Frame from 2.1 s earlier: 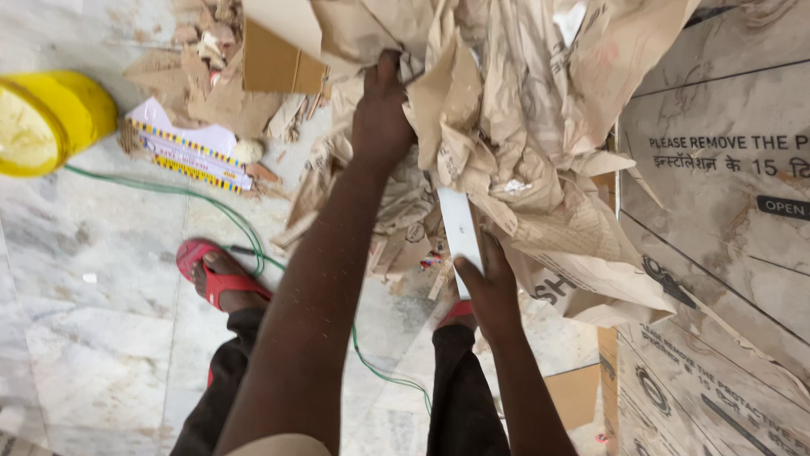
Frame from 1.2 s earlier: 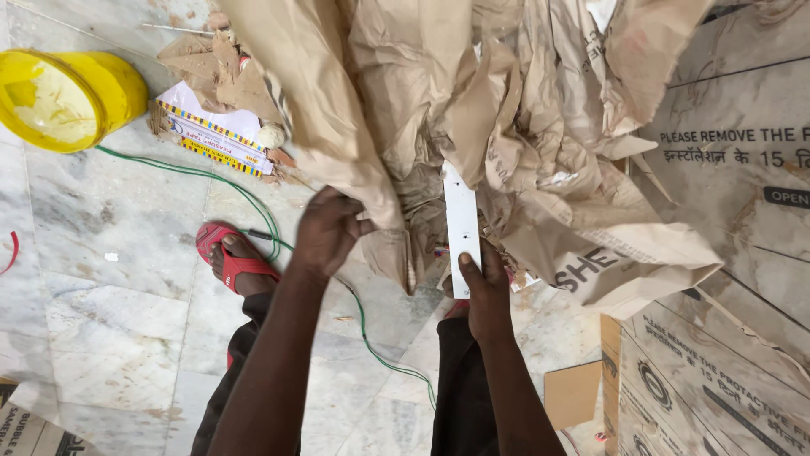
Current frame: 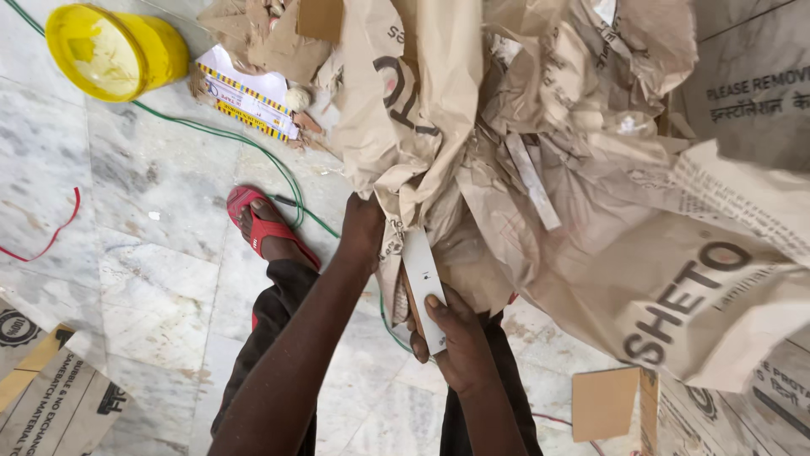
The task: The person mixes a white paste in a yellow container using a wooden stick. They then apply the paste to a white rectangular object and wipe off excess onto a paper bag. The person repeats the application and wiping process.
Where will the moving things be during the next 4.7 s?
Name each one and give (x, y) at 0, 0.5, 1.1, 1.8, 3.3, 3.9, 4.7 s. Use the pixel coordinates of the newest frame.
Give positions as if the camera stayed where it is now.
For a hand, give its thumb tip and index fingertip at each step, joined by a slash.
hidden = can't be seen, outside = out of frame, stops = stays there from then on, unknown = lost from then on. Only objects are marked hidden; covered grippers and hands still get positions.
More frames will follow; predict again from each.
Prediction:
white-faced plywood piece: (424, 289) (446, 259) (436, 274) (441, 265) (452, 294) (478, 298) (446, 286)
crumpled brown printed paper: (532, 165) (543, 193) (535, 205) (524, 196) (561, 230) (586, 218) (570, 272)
left hand: (385, 187)/(393, 188) (380, 160)/(388, 166) (411, 206)/(403, 176) (410, 186)/(399, 150) (395, 174)/(383, 177) (407, 197)/(399, 169) (453, 245)/(447, 197)
right hand: (433, 296)/(414, 287) (446, 301)/(458, 277) (437, 297)/(445, 275) (443, 294)/(448, 272) (465, 320)/(475, 297) (506, 318)/(453, 321) (468, 286)/(435, 294)

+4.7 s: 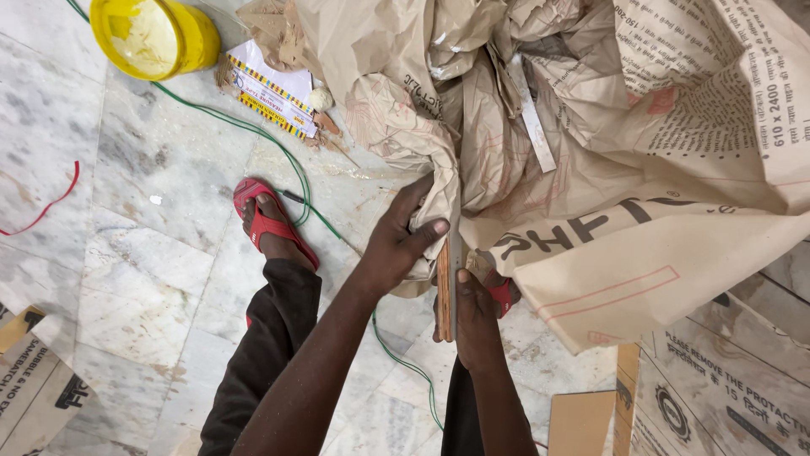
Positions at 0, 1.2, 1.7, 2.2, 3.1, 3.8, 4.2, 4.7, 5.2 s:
white-faced plywood piece: (445, 272) (458, 300) (457, 316) (444, 319) outside hidden hidden hidden hidden
crumpled brown printed paper: (538, 152) (567, 172) (546, 19) stops
left hand: (446, 223)/(436, 176) (438, 198)/(454, 177) (406, 236)/(410, 214) (206, 76)/(200, 68) unknown
right hand: (468, 269)/(435, 283) (494, 302)/(457, 317) (517, 333)/(469, 322) (472, 345)/(449, 316) (483, 440)/(477, 373) unknown

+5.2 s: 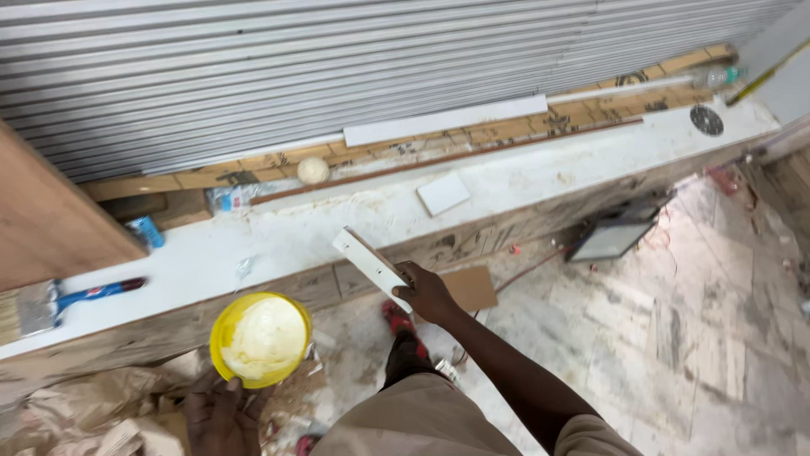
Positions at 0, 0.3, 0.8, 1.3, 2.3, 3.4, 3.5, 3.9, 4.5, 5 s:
yellow paste container: (261, 338) (280, 263) (255, 230) (260, 236) (275, 172) stops
white-faced plywood piece: (372, 269) (406, 202) (433, 152) (429, 160) (391, 165) (405, 112) stops
gold laminate strip with white back: (445, 120) (445, 120) (445, 120) (445, 120) (445, 120) (420, 114) (417, 114) (416, 88) outside outside
left hand: (233, 385)/(218, 366) (247, 313)/(237, 301) (229, 277)/(215, 271) (216, 271)/(221, 262) (361, 283)/(361, 278) (357, 237)/(354, 234) (360, 204)/(359, 200) (357, 161)/(358, 167) (365, 223)/(389, 234) (318, 222)/(346, 213)
right hand: (393, 293)/(396, 269) (410, 248)/(402, 230) (434, 203)/(422, 192) (430, 208)/(427, 192) (453, 210)/(437, 194) (436, 152)/(437, 133) (435, 153)/(431, 131) (431, 163)/(430, 150) (438, 134)/(429, 103) (388, 235)/(390, 244)

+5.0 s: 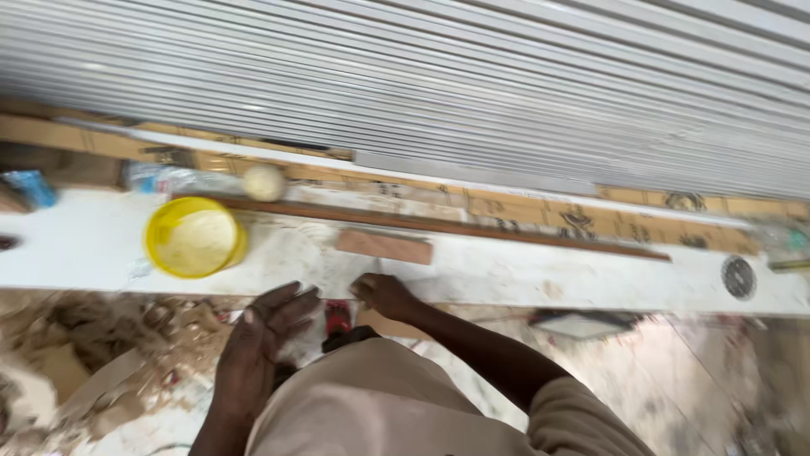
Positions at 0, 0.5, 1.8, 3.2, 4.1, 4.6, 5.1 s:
yellow paste container: (195, 237) (195, 237) (195, 237) (195, 237) outside outside outside
gold laminate strip with white back: (475, 179) (475, 179) (453, 203) (503, 218) hidden hidden hidden
left hand: (247, 307)/(296, 285) (309, 324)/(303, 314) (311, 246)/(313, 231) (252, 289)/(226, 258) outside outside outside
right hand: (349, 288)/(351, 292) (391, 235)/(387, 226) (426, 202)/(414, 192) (332, 265)/(326, 227) outside outside outside

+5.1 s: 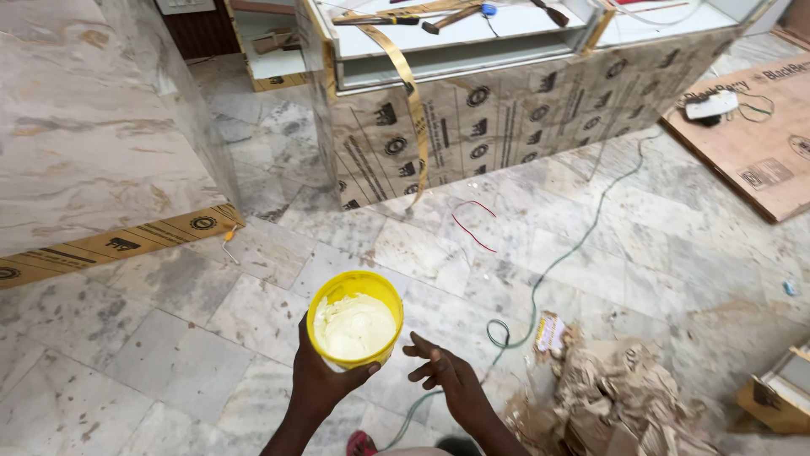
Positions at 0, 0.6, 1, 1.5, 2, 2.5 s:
yellow paste container: (356, 320) (289, 195) (310, 113) (334, 77) (331, 113) (350, 108)
left hand: (375, 366)/(325, 311) (309, 239)/(277, 209) (300, 168)/(281, 153) (314, 158)/(298, 151) (340, 159)/(308, 138) (359, 161)/(329, 137)
right hand: (437, 350)/(414, 335) (370, 209)/(365, 186) (321, 146)/(325, 115) (340, 128)/(346, 102) (354, 147)/(349, 124) (383, 158)/(382, 126)

